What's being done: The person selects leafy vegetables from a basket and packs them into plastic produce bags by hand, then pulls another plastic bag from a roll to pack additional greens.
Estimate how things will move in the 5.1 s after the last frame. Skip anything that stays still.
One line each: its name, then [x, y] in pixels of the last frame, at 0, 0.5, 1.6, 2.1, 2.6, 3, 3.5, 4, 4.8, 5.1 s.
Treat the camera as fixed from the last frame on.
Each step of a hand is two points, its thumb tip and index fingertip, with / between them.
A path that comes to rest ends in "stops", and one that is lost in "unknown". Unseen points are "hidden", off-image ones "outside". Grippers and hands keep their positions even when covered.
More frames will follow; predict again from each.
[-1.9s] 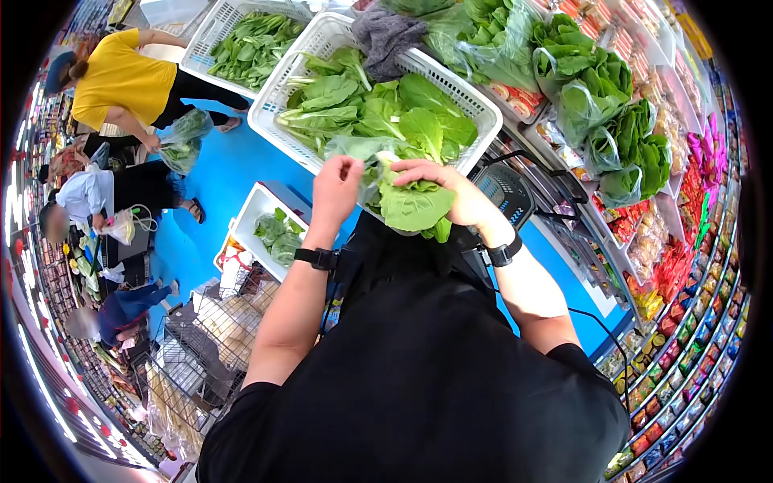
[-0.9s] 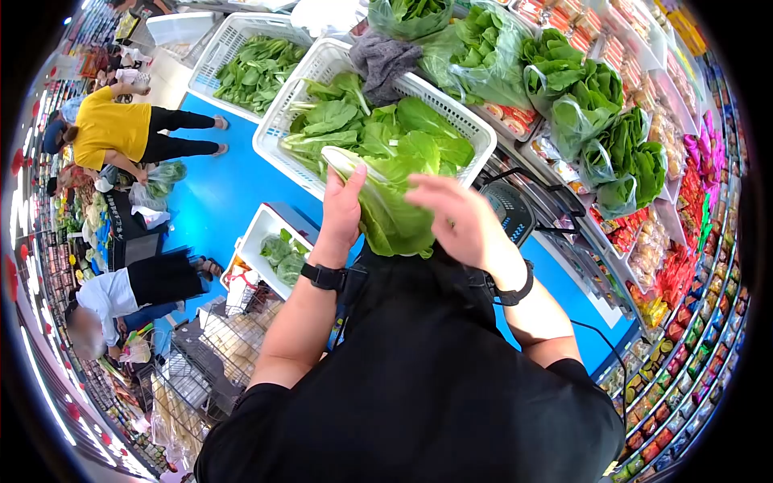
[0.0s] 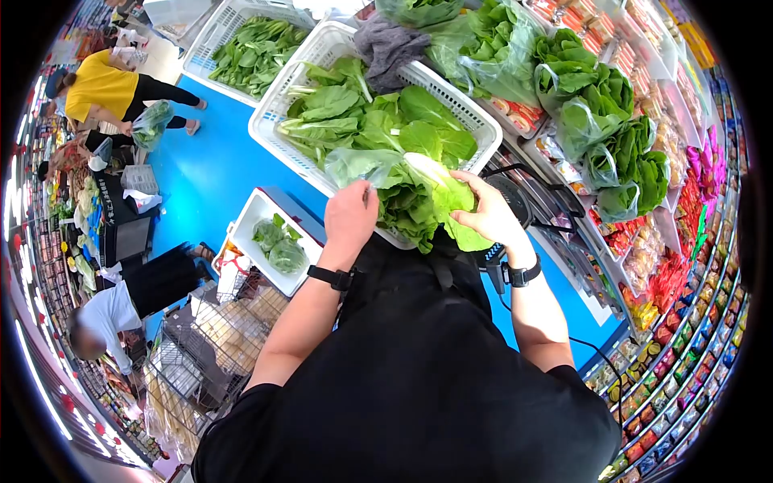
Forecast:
leafy green vegetable with white stalk: [449, 199] [417, 213] [390, 202] [386, 193] [371, 174] [367, 177] [370, 178] hidden hidden hidden
clear plastic bag of leafy greens: [386, 184] [373, 178] [359, 162] [348, 153] [348, 150] [354, 159] [354, 161] [354, 164] [368, 180] [370, 181]
left hand: [376, 189]/[366, 187] [359, 175]/[355, 182] [363, 179]/[358, 177] [360, 176]/[353, 162] [354, 167]/[349, 162] [353, 186]/[343, 187] [353, 176]/[349, 181] [353, 179]/[349, 179] [338, 175]/[336, 165] [349, 183]/[348, 174]
right hand: [456, 211]/[455, 170] [428, 217]/[416, 182] [397, 198]/[389, 169] [385, 188]/[392, 161] [376, 176]/[381, 156] [371, 179]/[372, 168] [367, 185]/[367, 174] [364, 200]/[359, 185] [439, 181]/[440, 169] [442, 197]/[443, 183]

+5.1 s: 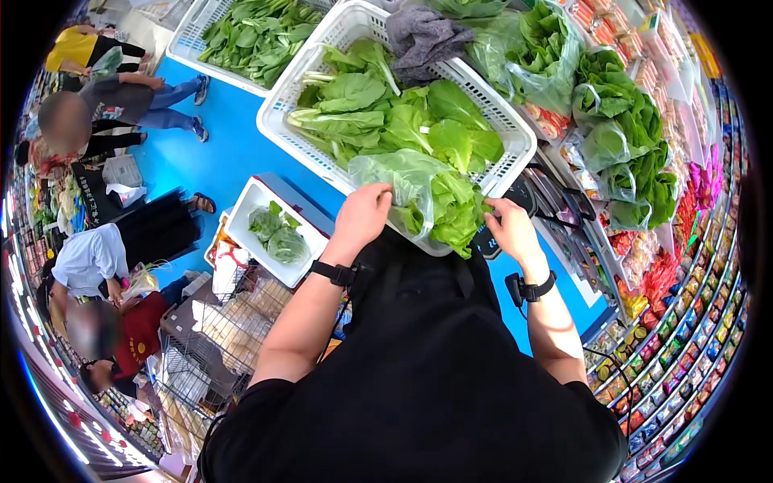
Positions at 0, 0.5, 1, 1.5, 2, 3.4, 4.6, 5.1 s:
leafy green vegetable with white stalk: hidden hidden hidden hidden hidden [478, 116] [533, 205] [528, 219]
left hand: [392, 196]/[388, 183] [350, 140]/[346, 134] [347, 74]/[345, 69] [317, 99]/[316, 91] [306, 81]/[306, 79] [398, 156]/[410, 120] [479, 161]/[483, 137] [431, 223]/[423, 212]
right hand: [488, 214]/[488, 199] [490, 206]/[491, 192] [472, 243]/[479, 232] [460, 230]/[466, 221] [482, 210]/[491, 198] [418, 143]/[428, 126] [533, 221]/[525, 194] [532, 231]/[537, 208]

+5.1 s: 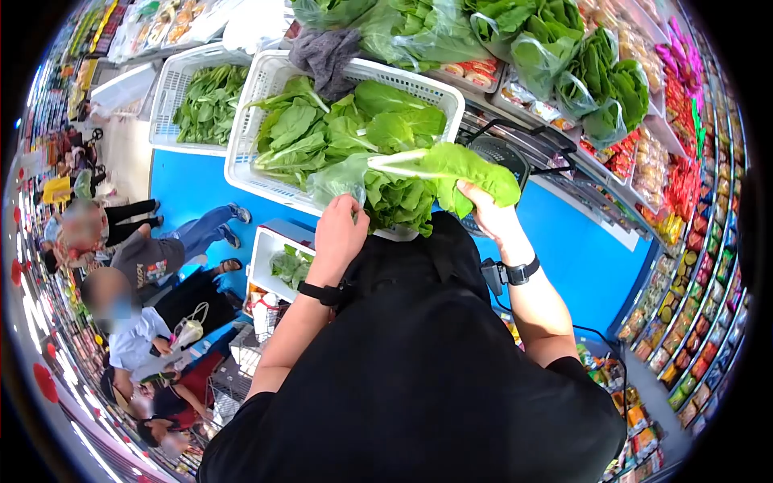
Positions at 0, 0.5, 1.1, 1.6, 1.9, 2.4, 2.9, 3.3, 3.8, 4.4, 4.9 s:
leafy green vegetable with white stalk: [449, 169] [417, 176] [403, 183] [391, 200] [380, 199] [367, 205] [358, 206] [354, 201] [348, 190] [345, 186] [341, 188]
clear plastic bag of leafy greens: [372, 193] [376, 195] [374, 189] [367, 183] [366, 183] [365, 182] [362, 182] [362, 182] [360, 180] [359, 181] [363, 187]
left hand: [363, 209]/[353, 202] [326, 194]/[318, 185] [358, 198]/[353, 194] [329, 185]/[326, 185] [332, 192]/[328, 190] [331, 197]/[326, 197] [330, 196]/[324, 200] [331, 200]/[325, 199] [337, 197]/[328, 189] [333, 189]/[325, 181] [333, 196]/[326, 197]
right hand: [458, 179]/[457, 154] [436, 186]/[415, 163] [437, 202]/[411, 170] [402, 214]/[386, 189] [400, 217]/[382, 194] [391, 208]/[363, 199] [375, 206]/[345, 199] [383, 214]/[352, 201] [358, 200]/[346, 192] [356, 201]/[344, 192] [357, 199]/[351, 178]

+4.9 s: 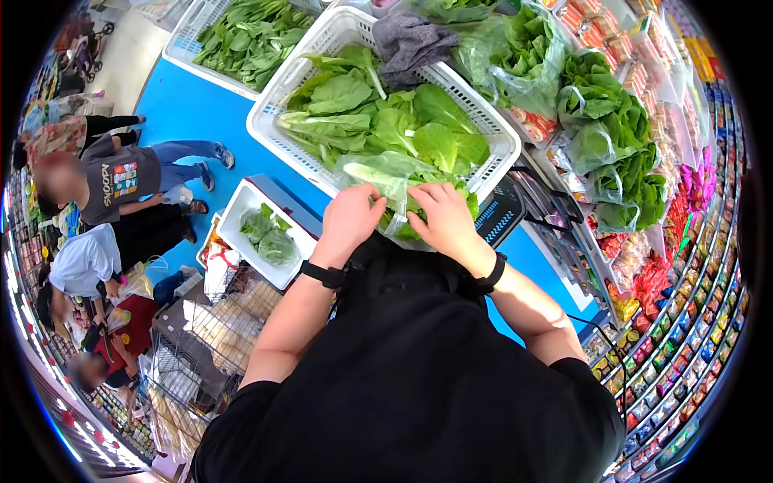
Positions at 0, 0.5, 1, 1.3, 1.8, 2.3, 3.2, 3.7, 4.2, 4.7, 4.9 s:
leafy green vegetable with white stalk: [399, 196] [398, 189] [394, 182] [396, 185] [388, 181] [386, 180] hidden hidden hidden hidden hidden
clear plastic bag of leafy greens: [399, 191] [400, 186] [394, 181] [394, 181] [388, 183] [387, 182] [390, 183] [421, 202] [372, 172] [346, 162] [343, 161]
left hand: [384, 199]/[373, 195] [380, 190]/[373, 187] [383, 186]/[376, 184] [388, 185]/[383, 183] [358, 171]/[349, 181] [358, 171]/[356, 177] [355, 159]/[344, 172] [370, 190]/[362, 190] [271, 144]/[269, 146] [263, 138]/[267, 142] [266, 136]/[267, 139]
right hand: [411, 213]/[413, 190] [410, 213]/[402, 192] [402, 212]/[395, 190] [405, 212]/[396, 194] [400, 210]/[396, 194] [403, 206]/[392, 193] [412, 193]/[408, 180] [471, 229]/[470, 229] [459, 209]/[460, 209] [395, 193]/[400, 196] [394, 181]/[398, 186]

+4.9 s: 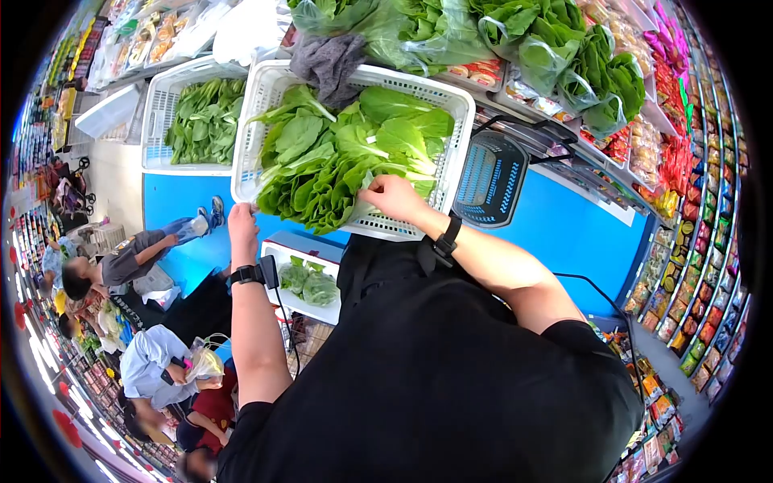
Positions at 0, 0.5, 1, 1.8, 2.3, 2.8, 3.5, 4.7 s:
clear plastic bag of leafy greens: [316, 193] [320, 184] [338, 171] [366, 170] [367, 146] [376, 146] [532, 212] [549, 305]
left hand: [248, 201]/[251, 203] [254, 199]/[254, 200] [272, 193]/[266, 191] [290, 183]/[291, 189] [270, 160]/[268, 150] [246, 164]/[259, 160] [428, 227]/[439, 222] [493, 370]/[498, 362]
right hand: [362, 190]/[371, 192] [368, 168]/[374, 173] [396, 153]/[405, 159] [432, 154]/[429, 150] [461, 126]/[455, 104] [494, 127]/[493, 122] [617, 226]/[620, 229] [620, 275]/[617, 279]

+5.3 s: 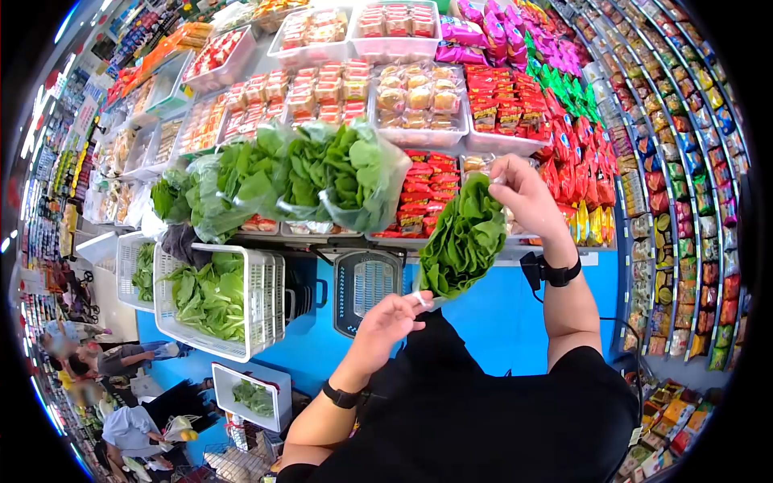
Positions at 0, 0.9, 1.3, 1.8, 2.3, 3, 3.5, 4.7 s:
clear plastic bag of leafy greens: [464, 238] [403, 161] [395, 166] stops
left hand: [409, 316]/[409, 314] [367, 194]/[369, 194] [366, 207]/[369, 207] [344, 257]/[348, 258] [362, 332]/[349, 311] [271, 444]/[266, 435] [232, 439]/[229, 430] [147, 236]/[148, 230]
right hand: [489, 184]/[491, 173] [410, 89]/[410, 89] [407, 97]/[412, 99] [436, 135]/[434, 137] [356, 347]/[340, 347] [251, 447]/[246, 440] [235, 403]/[233, 391] [265, 376]/[269, 380]

